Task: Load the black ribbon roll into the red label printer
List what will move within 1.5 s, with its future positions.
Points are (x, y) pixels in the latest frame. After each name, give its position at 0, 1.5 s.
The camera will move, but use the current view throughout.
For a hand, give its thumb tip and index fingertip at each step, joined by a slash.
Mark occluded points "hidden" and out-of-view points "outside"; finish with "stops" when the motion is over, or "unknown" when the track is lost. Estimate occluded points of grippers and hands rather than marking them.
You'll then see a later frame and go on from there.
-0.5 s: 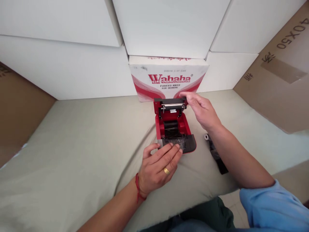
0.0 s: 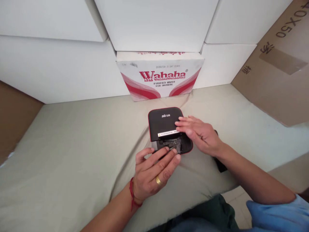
black ribbon roll: (170, 144) (169, 135)
left hand: (170, 160)/(179, 158) (155, 144)/(145, 119)
right hand: (186, 130)/(174, 129) (178, 135)/(173, 140)

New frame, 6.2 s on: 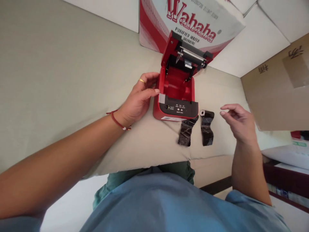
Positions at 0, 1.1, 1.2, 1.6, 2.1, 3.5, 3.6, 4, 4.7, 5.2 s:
red label printer with black lid: (178, 87) (178, 87) (178, 87) (178, 87) (178, 87) (181, 91) (183, 90) (185, 89) (180, 91) (179, 88)
black ribbon roll: (207, 126) (177, 98) (178, 95) (177, 91) (176, 95) (185, 102) stops
left hand: (160, 92)/(159, 77) (159, 90)/(158, 77) (156, 90)/(156, 76) (174, 124)/(187, 110) (170, 118)/(181, 108) (164, 112)/(180, 94) (158, 103)/(174, 87) (158, 96)/(170, 91) (158, 94)/(151, 59) (159, 99)/(154, 67)
right hand: (220, 111)/(219, 108) (182, 93)/(180, 86) (179, 92)/(176, 85) (179, 88)/(175, 82) (185, 126)/(179, 109) (193, 102)/(181, 96) (194, 102)/(181, 95) (192, 121)/(181, 105) (187, 123)/(182, 110) (187, 87)/(178, 90)

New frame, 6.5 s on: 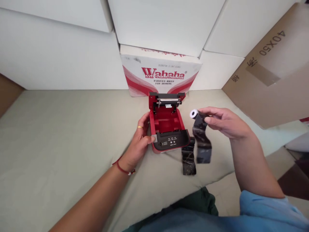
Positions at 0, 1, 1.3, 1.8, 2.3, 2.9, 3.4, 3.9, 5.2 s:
black ribbon roll: (201, 130) (202, 130) (199, 132) (199, 138) (209, 120) (176, 115) (165, 114) (162, 116) (173, 144)
left hand: (156, 137)/(151, 112) (156, 136)/(152, 112) (156, 137)/(152, 112) (156, 137)/(152, 113) (156, 136)/(152, 112) (157, 137)/(152, 112) (157, 137)/(152, 114) (156, 134)/(151, 113) (175, 155)/(163, 157)
right hand: (200, 121)/(192, 116) (206, 126)/(201, 124) (202, 123)/(198, 124) (207, 135)/(197, 128) (211, 121)/(209, 122) (183, 126)/(189, 123) (173, 112)/(175, 118) (175, 113)/(167, 115) (188, 138)/(174, 141)

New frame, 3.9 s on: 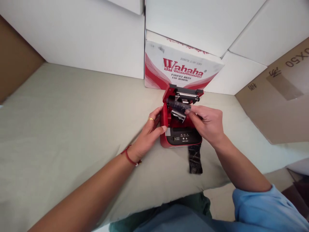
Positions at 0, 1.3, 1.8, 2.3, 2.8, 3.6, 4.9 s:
black ribbon roll: (179, 111) (185, 141) (185, 138) (177, 127) (178, 123) (182, 124) (190, 131)
left hand: (167, 128)/(164, 107) (186, 153)/(171, 153) (182, 158)/(170, 154) (175, 158)/(184, 148) (178, 149)/(188, 140) (171, 144)/(183, 143) (165, 126)/(176, 121)
right hand: (190, 111)/(181, 111) (202, 138)/(188, 139) (185, 128)/(177, 124) (183, 115)/(177, 115) (176, 115)/(171, 113) (207, 132)/(196, 119) (195, 134)/(185, 123)

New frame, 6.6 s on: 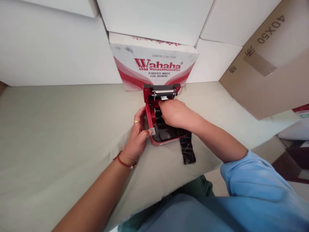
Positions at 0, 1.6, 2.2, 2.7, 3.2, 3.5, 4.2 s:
black ribbon roll: (187, 148) (173, 123) (165, 120) (163, 121) (165, 123) (168, 132) (165, 132)
black ribbon roll: (163, 124) (204, 140) stops
left hand: (154, 131)/(146, 107) (149, 130)/(141, 110) (165, 143)/(171, 130) (165, 141)/(174, 136) (164, 140)/(179, 135) (166, 140)/(177, 136) (150, 129)/(139, 108)
right hand: (164, 113)/(160, 111) (173, 115)/(166, 110) (165, 112)/(161, 110) (181, 144)/(168, 139) (183, 76)/(171, 73) (183, 107)/(169, 110) (180, 138)/(167, 133)

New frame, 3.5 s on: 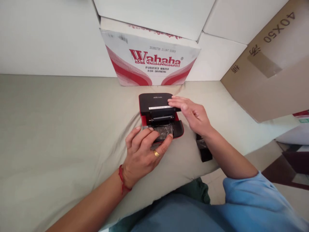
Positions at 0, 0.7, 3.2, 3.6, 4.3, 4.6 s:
black ribbon roll: (163, 131) (161, 132) (182, 155) stops
black ribbon roll: (204, 148) (204, 148) (201, 137) (207, 138) (160, 118) (154, 121)
left hand: (161, 140)/(173, 138) (143, 128)/(132, 105) (147, 129)/(142, 103) unknown
right hand: (181, 106)/(165, 108) (175, 140)/(162, 134) (200, 129)/(196, 125) (208, 135)/(200, 127) (162, 111)/(158, 106) (158, 117)/(153, 113)

